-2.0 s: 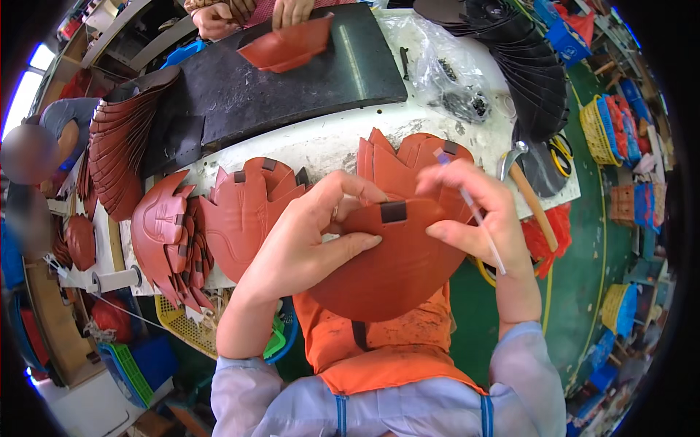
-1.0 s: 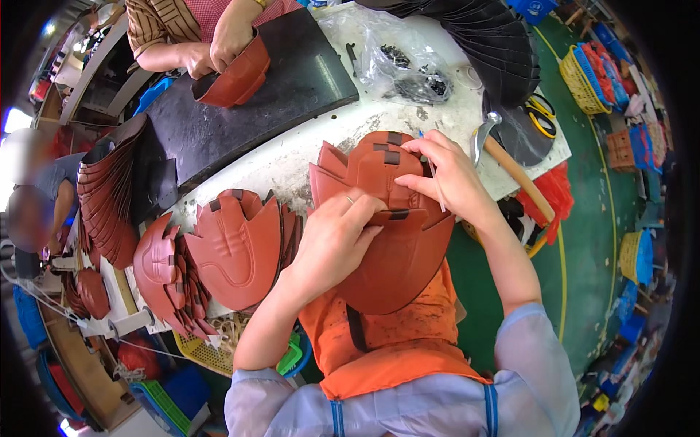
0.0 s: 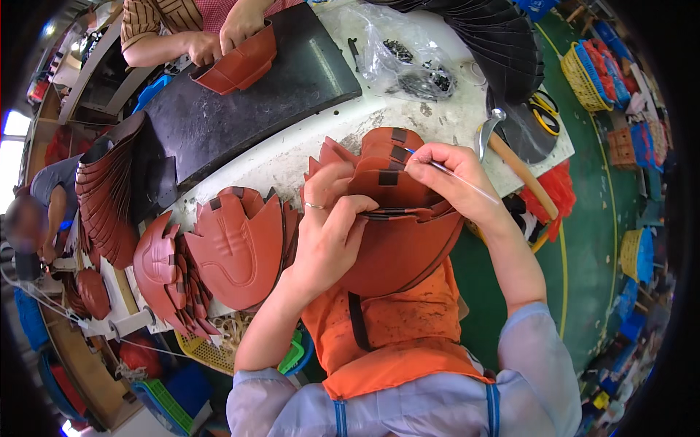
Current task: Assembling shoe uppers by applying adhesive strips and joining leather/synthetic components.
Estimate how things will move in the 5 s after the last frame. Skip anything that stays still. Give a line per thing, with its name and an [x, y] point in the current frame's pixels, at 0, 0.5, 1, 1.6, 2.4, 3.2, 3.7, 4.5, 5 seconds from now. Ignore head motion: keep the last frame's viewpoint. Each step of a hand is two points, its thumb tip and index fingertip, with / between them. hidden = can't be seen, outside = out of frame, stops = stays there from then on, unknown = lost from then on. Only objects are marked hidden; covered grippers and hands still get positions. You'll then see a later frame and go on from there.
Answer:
clear pen refill with blue tip: [454, 176] [452, 183] [461, 190] [417, 213] [443, 185] [446, 213] [429, 153] [448, 181] [451, 187]
red-brown shoe uppers with black tabs: [394, 251] [393, 254] [232, 271] [225, 249] [225, 249] [225, 249] hidden hidden hidden
red-brown shoe uppers with black tabs: hidden hidden [381, 233] [390, 284] [387, 235] [389, 265] [232, 261] [220, 255] [220, 255]
red-brown shoe uppers with black tabs: hidden hidden hidden hidden hidden [391, 166] [391, 166] [397, 236] [396, 237]
left hand: [358, 214]/[372, 201] [355, 231]/[366, 219] [195, 269]/[181, 233] [359, 247]/[362, 221] [372, 212]/[354, 178] [374, 235]/[359, 189] [202, 247]/[172, 204] [376, 208]/[371, 201] [370, 222]/[359, 212]
right hand: [409, 172]/[408, 173] [409, 180]/[407, 162] [412, 192]/[407, 186] [388, 226]/[386, 215] [407, 190]/[408, 158] [401, 228]/[389, 191] [401, 157]/[417, 125] [407, 189]/[398, 174] [415, 196]/[402, 182]

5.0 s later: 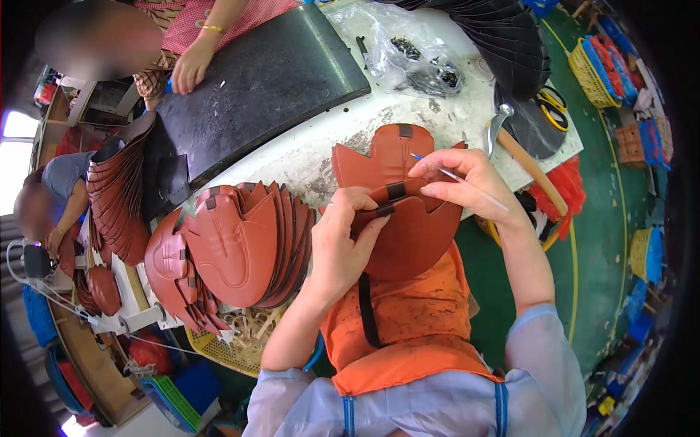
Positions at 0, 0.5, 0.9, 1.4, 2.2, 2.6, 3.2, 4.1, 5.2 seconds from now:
clear pen refill with blue tip: [460, 181] [452, 203] [434, 112] [450, 177] [457, 176] [462, 174] [441, 185] [455, 169] [263, 246]
stack of red-brown shoe uppers: [260, 244] [260, 244] [260, 244] [260, 244] [260, 244] [260, 244] [260, 244] [260, 244] [241, 245]
red-brown shoe uppers with black tabs: [407, 232] [408, 238] [249, 288] [227, 255] [227, 255] [227, 255] hidden hidden hidden
red-brown shoe uppers with black tabs: [394, 162] [394, 162] [394, 162] [409, 211] [412, 236] [380, 245] [219, 246] hidden hidden
red-brown shoe upper with black tab: hidden hidden hidden hidden [388, 165] [388, 165] [403, 218] [225, 244] hidden
red-brown shoe upper with black tab: hidden hidden hidden hidden hidden hidden [389, 151] [401, 205] [228, 252]
left hand: [381, 217]/[370, 206] [387, 238]/[392, 206] [201, 279]/[183, 233] [388, 180]/[388, 150] [391, 230]/[390, 219] [339, 245]/[343, 228] [387, 193]/[383, 168] [312, 227]/[287, 179] [222, 297]/[234, 279]
right hand: [426, 190]/[412, 176] [411, 211]/[411, 203] [412, 140]/[422, 113] [413, 176]/[412, 152] [423, 181]/[412, 173] [428, 176]/[426, 156] [401, 189]/[405, 167] [414, 173]/[428, 154] [250, 257]/[234, 231]

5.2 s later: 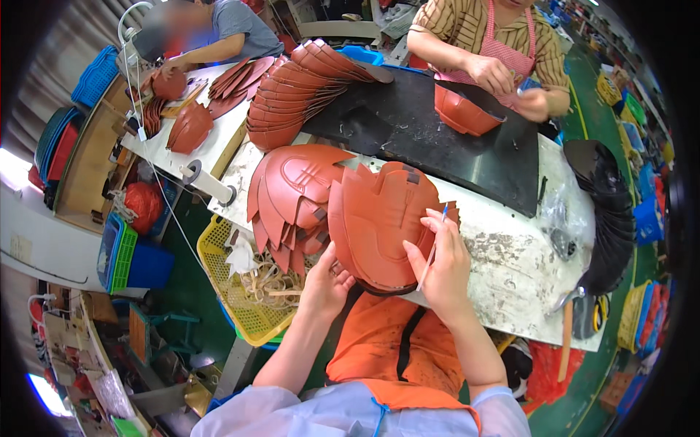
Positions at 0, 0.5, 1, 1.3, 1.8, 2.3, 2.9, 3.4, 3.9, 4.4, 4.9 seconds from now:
clear pen refill with blue tip: [433, 248] [494, 288] [538, 319] [527, 298] [534, 309] [538, 311] [384, 255] [417, 282] [502, 353] [524, 277] [524, 314]
stack of red-brown shoe uppers: [385, 227] [478, 241] [479, 265] [475, 265] [470, 265] [471, 266] [471, 266] [471, 266] hidden hidden hidden
fanned stack of red-brown shoe uppers: [293, 202] [293, 202] [293, 202] [293, 202] [293, 202] [293, 202] [313, 192] [307, 187] [437, 236] [505, 275] [505, 275]
left hand: [331, 246]/[342, 242] [465, 302]/[458, 251] [462, 321]/[481, 276] [449, 303]/[469, 284] [430, 297]/[439, 271] [258, 259]/[253, 210] [280, 230]/[306, 203] [293, 221]/[300, 192] [402, 273]/[408, 238] [467, 259]/[478, 217] [484, 260]/[499, 233]
right hand: [409, 245]/[427, 221] [513, 269]/[502, 243] [535, 297]/[549, 282] [524, 283]/[522, 270] [538, 282]/[538, 263] [530, 284]/[550, 261] [361, 275]/[371, 245] [357, 185]/[381, 175] [463, 306]/[476, 277] [520, 284]/[517, 261] [505, 289]/[511, 282]

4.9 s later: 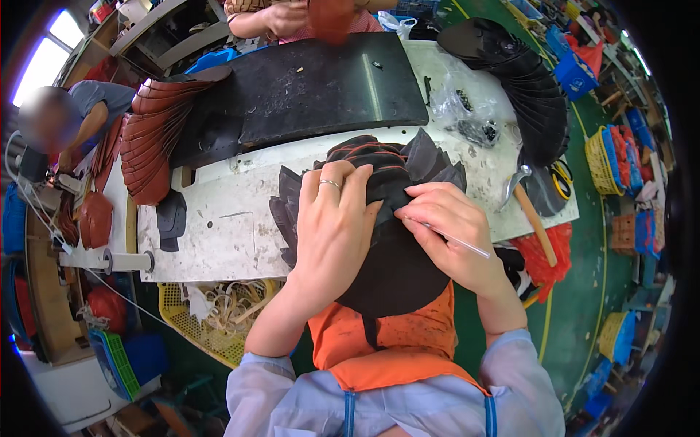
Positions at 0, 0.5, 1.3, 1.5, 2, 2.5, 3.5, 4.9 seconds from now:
clear pen refill with blue tip: [448, 238] [462, 222] [452, 197] [485, 188] [433, 201] [455, 186] [452, 213] [442, 219]
dark-backed shoe uppers: [392, 260] [392, 260] [393, 271] [391, 264] [390, 279] [388, 278] [210, 231] hidden
left hand: [371, 202]/[369, 167] [376, 208]/[374, 167] [377, 235]/[381, 202] [379, 218]/[389, 190] [373, 252]/[389, 237] [374, 248]/[389, 226] [289, 211]/[277, 167] [222, 202]/[215, 157]
right hand: [410, 221]/[411, 212] [426, 210]/[425, 205] [422, 195]/[422, 188] [454, 172]/[444, 167] [407, 195]/[401, 187] [422, 184]/[416, 181] [424, 204]/[418, 196] [410, 209]/[406, 201]

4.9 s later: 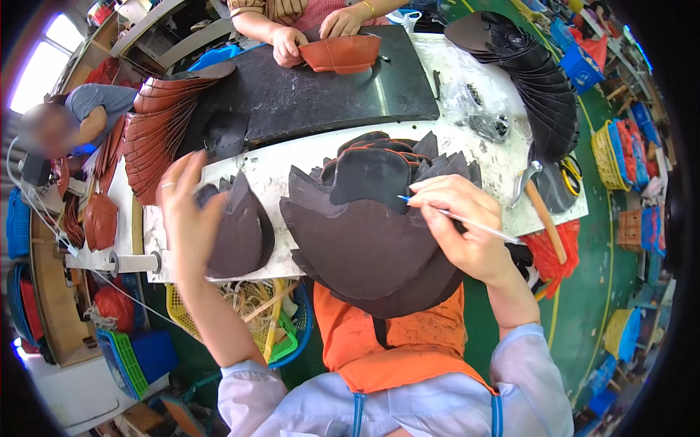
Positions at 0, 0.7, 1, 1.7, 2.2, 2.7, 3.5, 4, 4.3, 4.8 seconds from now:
clear pen refill with blue tip: [459, 217] [436, 209] [461, 198] [424, 213] [428, 204] [447, 221] [467, 222] [455, 216] [449, 216] [451, 191]
dark-backed shoe upper: hidden hidden hidden [381, 245] [381, 244] [231, 223] [224, 227] hidden hidden hidden
dark-backed shoe uppers: hidden hidden hidden hidden hidden [379, 257] [393, 259] [293, 235] [303, 233] [301, 235]
left hand: [229, 201]/[222, 153] [356, 194]/[371, 144] [352, 195]/[368, 147] [349, 199]/[348, 153] [351, 196]/[354, 151] [255, 212]/[245, 173] [369, 220]/[379, 184] [248, 208]/[248, 190] [256, 205]/[253, 187] [257, 214]/[250, 193]
right hand: [427, 208]/[423, 199] [404, 198]/[404, 192] [424, 198]/[419, 196] [392, 202]/[390, 196] [400, 197]/[399, 194] [417, 214]/[414, 211] [433, 218]/[429, 217] [428, 211]/[422, 208] [421, 208]/[420, 204] [427, 188]/[421, 187]

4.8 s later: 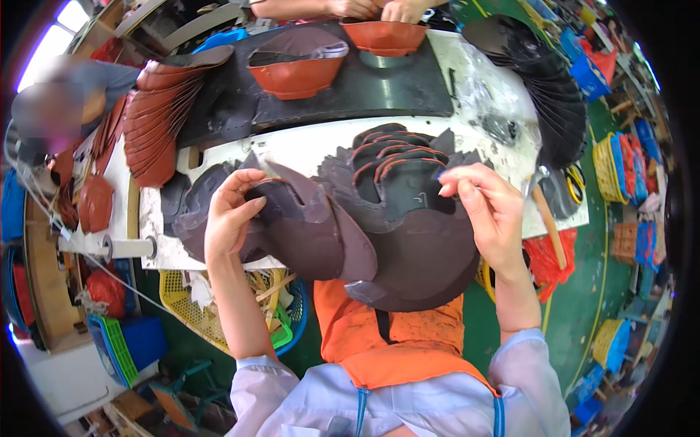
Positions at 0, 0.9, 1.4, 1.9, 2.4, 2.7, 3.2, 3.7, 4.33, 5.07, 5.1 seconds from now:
clear pen refill with blue tip: [472, 190] [495, 279] [475, 250] [486, 239] [535, 209] [473, 212] [482, 196] [475, 256] [464, 249] [452, 241] [461, 240]
fanned stack of red-brown shoe uppers: [405, 214] [410, 221] [404, 195] [404, 195] [404, 195] [404, 195] [404, 195] [404, 195] [404, 195] [397, 216] [401, 215]
dark-backed shoe uppers: [308, 225] [229, 220] [229, 220] [229, 220] [229, 220] [229, 220] [229, 220] hidden hidden hidden hidden
dark-backed shoe uppers: hidden [418, 261] [416, 262] [416, 262] [427, 267] [426, 280] [422, 268] [414, 254] [363, 219] [208, 229] [208, 229]
left hand: [264, 202]/[259, 179] [397, 234]/[389, 172] [402, 222]/[408, 184] [402, 221]/[407, 187] [409, 247]/[425, 234] [404, 259]/[426, 260] [403, 237]/[421, 215] [378, 230]/[374, 200] [312, 200]/[293, 176] [363, 246]/[347, 209] [377, 243]/[363, 209]
right hand: [449, 185]/[442, 183] [492, 256]/[513, 222] [445, 235]/[445, 229] [455, 230]/[455, 228] [504, 185]/[493, 175] [451, 205]/[446, 201] [455, 196]/[449, 193] [461, 245]/[473, 223] [428, 231]/[430, 210] [452, 227]/[457, 204] [455, 228]/[460, 204]

